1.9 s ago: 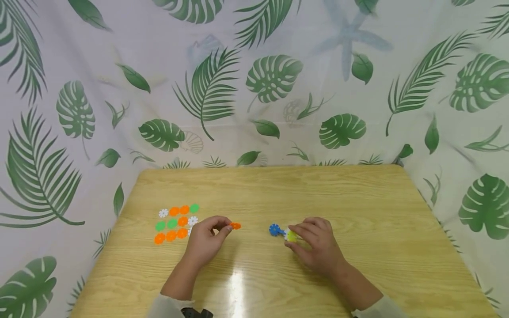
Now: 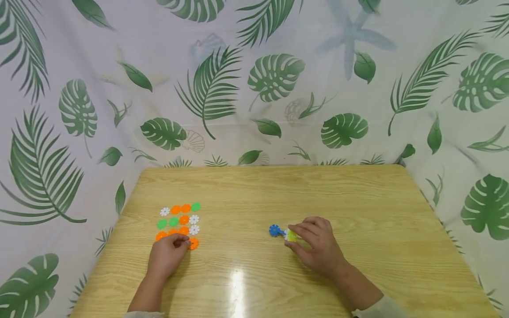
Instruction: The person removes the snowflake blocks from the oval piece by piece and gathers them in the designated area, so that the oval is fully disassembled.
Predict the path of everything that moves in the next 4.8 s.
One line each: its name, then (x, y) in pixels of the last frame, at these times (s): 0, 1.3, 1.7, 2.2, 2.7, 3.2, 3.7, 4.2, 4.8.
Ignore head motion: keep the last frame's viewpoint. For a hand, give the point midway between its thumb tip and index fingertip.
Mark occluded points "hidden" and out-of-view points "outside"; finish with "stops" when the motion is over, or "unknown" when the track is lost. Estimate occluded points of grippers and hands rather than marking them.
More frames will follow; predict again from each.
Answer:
yellow snowflake block: (292, 236) (293, 236) (292, 236) (288, 237) (282, 240) (281, 240) (277, 237) (276, 236) (230, 214)
blue and white snowflake block assembly: (279, 231) (281, 234) (280, 237) (281, 239) (279, 243) (279, 244) (278, 244) (278, 243) (288, 238)
left hand: (204, 234) (219, 227) (244, 228) (269, 226) (283, 231) (284, 231) (281, 229) (279, 229) (237, 211)

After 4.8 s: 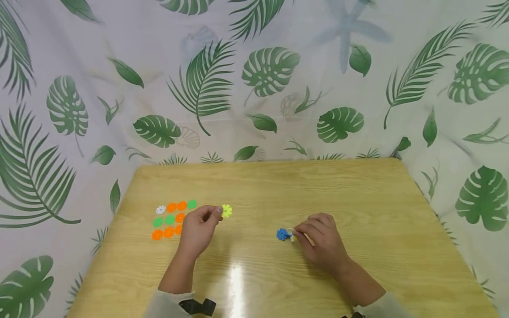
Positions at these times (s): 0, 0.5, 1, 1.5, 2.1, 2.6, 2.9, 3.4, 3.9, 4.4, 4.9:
yellow snowflake block: (226, 211) (193, 227) (177, 238) (179, 242) stops
left hand: (234, 209) (204, 221) (187, 230) (187, 233) (188, 234) (187, 234) (189, 233) (210, 227) (240, 222) (274, 224) (288, 228)

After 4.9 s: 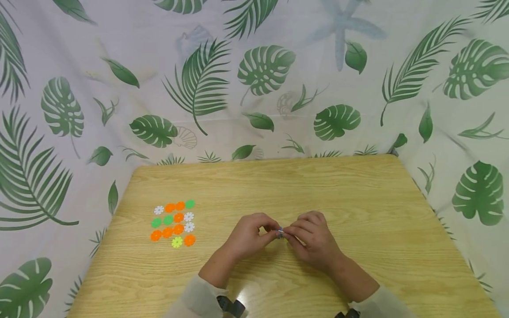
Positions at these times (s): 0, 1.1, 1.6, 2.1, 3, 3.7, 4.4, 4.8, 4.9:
white snowflake block: (280, 231) (274, 229) (236, 208) (205, 215) (162, 235) (161, 244) stops
yellow snowflake block: hidden (280, 235) (290, 233) stops
left hand: (286, 226) (277, 224) (244, 206) (215, 213) (175, 227) (174, 236) (175, 237) (180, 228) (186, 225)

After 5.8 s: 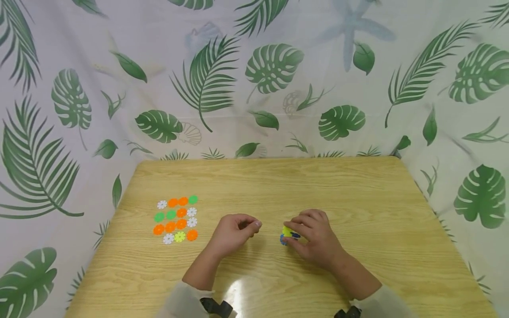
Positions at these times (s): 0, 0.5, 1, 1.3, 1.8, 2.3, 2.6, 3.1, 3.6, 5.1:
yellow snowflake block: (287, 231) (283, 233) (284, 235) (285, 234) (282, 231) (279, 229) (279, 229) (246, 216) (210, 222) (157, 241)
left hand: (268, 220) (282, 224) (285, 227) (286, 227) (283, 224) (280, 223) (279, 223) (249, 214) (217, 219) (166, 235)
right hand: (289, 227) (285, 229) (285, 229) (287, 229) (291, 230) (291, 229) (293, 229) (301, 226) stops

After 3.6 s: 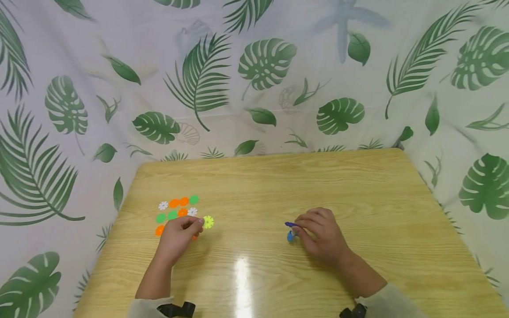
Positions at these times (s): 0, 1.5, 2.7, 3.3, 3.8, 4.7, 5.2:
yellow snowflake block: (208, 222) (157, 241) stops
dark blue snowflake block: (291, 224) (290, 224) (291, 225) (288, 225) (286, 225) (282, 226) (276, 228)
blue and white snowflake block assembly: (290, 235) (290, 235) (291, 237) (288, 237) (286, 237) (283, 237) (278, 239)
left hand: (216, 219) (168, 235) (169, 234) (193, 225) (229, 218) (267, 218) (277, 223)
right hand: (298, 222) (298, 222) (298, 222) (297, 223) (294, 223) (290, 224) (284, 226)

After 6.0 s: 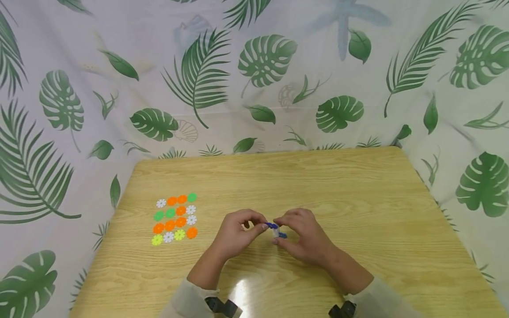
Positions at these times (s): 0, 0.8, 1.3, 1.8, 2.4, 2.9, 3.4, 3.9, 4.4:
dark blue snowflake block: (272, 226) (247, 211) (235, 219) (219, 227) (203, 236) (193, 244) stops
left hand: (274, 220) (254, 209) (241, 215) (228, 220) (213, 228) (204, 234) (200, 236) (200, 234) (208, 227)

